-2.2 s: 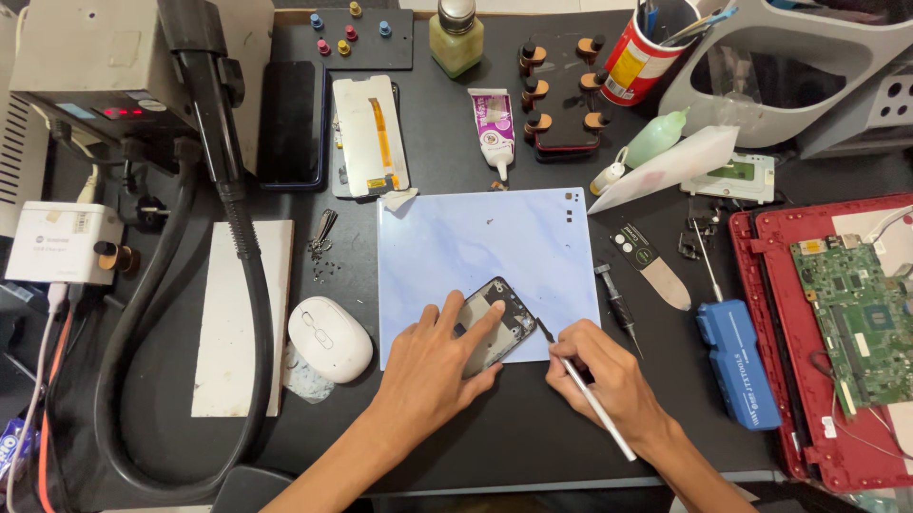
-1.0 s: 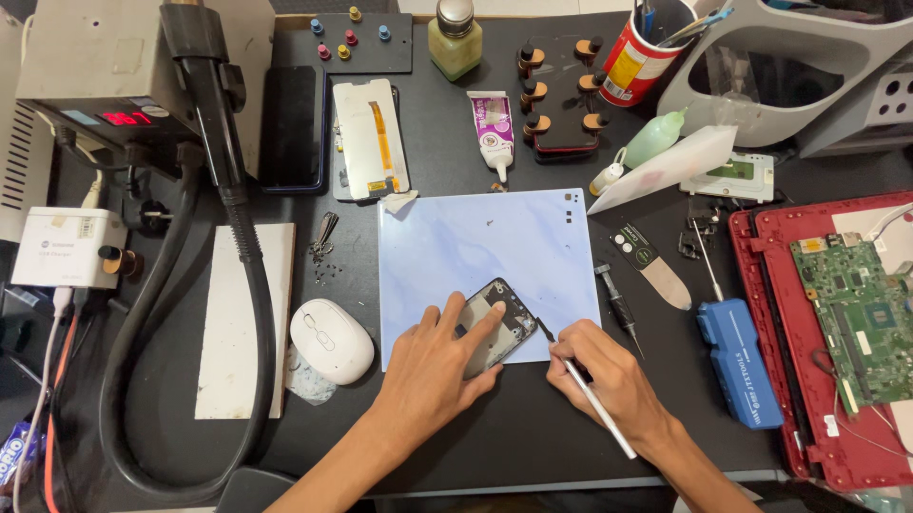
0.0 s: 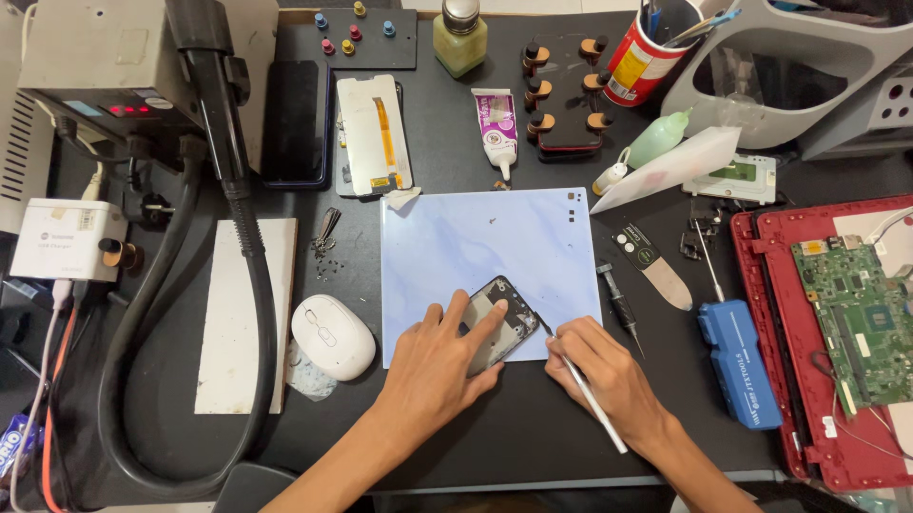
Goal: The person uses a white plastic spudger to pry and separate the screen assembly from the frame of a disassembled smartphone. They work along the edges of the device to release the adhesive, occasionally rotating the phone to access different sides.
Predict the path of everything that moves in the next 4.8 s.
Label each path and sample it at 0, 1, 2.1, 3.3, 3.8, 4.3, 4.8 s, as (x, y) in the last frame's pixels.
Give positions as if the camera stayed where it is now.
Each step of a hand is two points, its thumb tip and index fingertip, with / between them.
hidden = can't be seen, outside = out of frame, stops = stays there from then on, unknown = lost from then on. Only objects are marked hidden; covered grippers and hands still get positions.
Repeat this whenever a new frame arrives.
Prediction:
disassembled smartphone frame: (489, 331) (489, 330) (489, 331) (488, 330) (494, 323) (504, 330) (511, 332)
white spudger with blade tip: (582, 385) (586, 386) (582, 388) (583, 386) (607, 355) (621, 362) (609, 362)
left hand: (493, 375)/(500, 303) (494, 375)/(501, 303) (491, 375)/(500, 302) (492, 377)/(500, 303) (506, 366)/(511, 295) (513, 379)/(522, 307) (514, 377)/(532, 310)
right hand: (547, 359)/(558, 349) (551, 360)/(561, 355) (549, 360)/(558, 348) (548, 355)/(557, 347) (578, 325)/(563, 314) (589, 330)/(575, 323) (557, 348)/(566, 328)

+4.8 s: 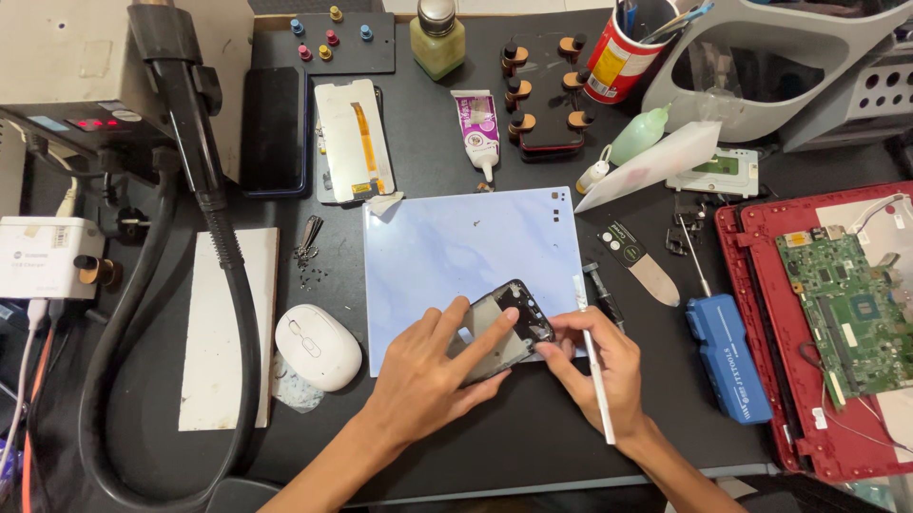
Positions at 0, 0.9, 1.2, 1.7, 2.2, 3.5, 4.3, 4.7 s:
disassembled smartphone frame: (495, 333) (491, 335) (485, 330) (489, 330) (493, 329) (498, 339) (516, 346) (519, 349)
white spudger with blade tip: (593, 359) (575, 358) (593, 349) (604, 341) (578, 352) (584, 347) (631, 328) (590, 351)
left hand: (500, 378)/(514, 310) (491, 379)/(507, 312) (493, 377)/(502, 305) (500, 375)/(504, 304) (497, 374)/(505, 309) (517, 378)/(509, 307) (523, 392)/(526, 321) (521, 394)/(534, 327)
right hand: (542, 347)/(550, 327) (540, 338)/(549, 333) (565, 320)/(571, 323) (569, 311)/(562, 303) (542, 328)/(546, 316) (559, 320)/(563, 316) (596, 292)/(592, 279) (554, 319)/(560, 313)

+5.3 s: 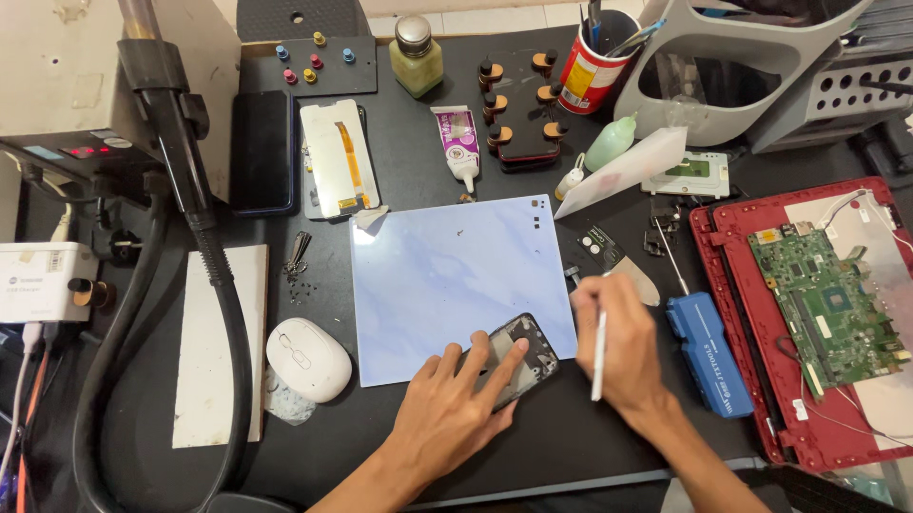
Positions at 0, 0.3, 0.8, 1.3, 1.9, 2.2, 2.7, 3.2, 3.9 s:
disassembled smartphone frame: (508, 363) (507, 363) (473, 345) stops
white spudger with blade tip: (601, 331) (626, 306) (563, 354) (547, 376) (541, 370) stops
left hand: (505, 410)/(519, 340) (512, 412)/(521, 338) (485, 388)/(482, 317) (478, 387)/(481, 315) stops
right hand: (583, 296)/(584, 298) (584, 282)/(603, 285) (540, 340)/(545, 324) (522, 359)/(530, 349) (517, 354)/(525, 346) (513, 352)/(519, 342) (511, 346)/(520, 338) (515, 355)/(525, 347) (516, 353)/(524, 343)

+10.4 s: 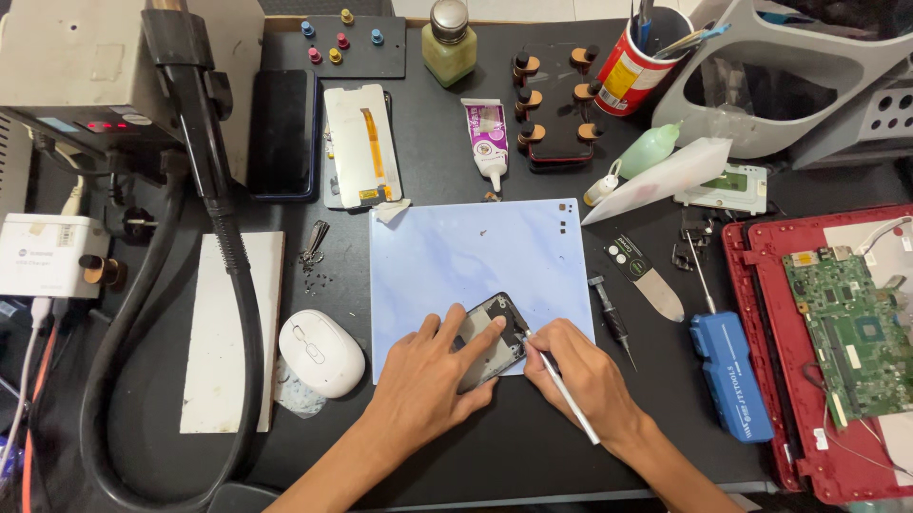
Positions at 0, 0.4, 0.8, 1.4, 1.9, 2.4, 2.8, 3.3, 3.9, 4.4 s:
disassembled smartphone frame: (485, 345) (485, 343) (487, 344) (484, 342) (485, 343) (504, 345) (509, 352) (515, 355) stops
white spudger with blade tip: (558, 382) (554, 371) (556, 370) (557, 364) (583, 337) (585, 331) (571, 340) (570, 343) (563, 340) (560, 339)
left hand: (488, 392)/(498, 320) (490, 391)/(499, 321) (491, 390)/(500, 322) (488, 390)/(497, 321) (489, 391)/(502, 324) (494, 388)/(523, 326) (495, 395)/(525, 333) (501, 396)/(529, 337) (513, 400)/(530, 336) (513, 400)/(525, 334)
right hand: (531, 353)/(540, 344) (528, 348)/(540, 343) (526, 345)/(537, 336) (524, 339)/(530, 328) (554, 315)/(547, 302) (538, 320)/(544, 297) (545, 321)/(550, 311) (552, 331)/(558, 318) (548, 332)/(551, 318) (539, 324)/(546, 316)

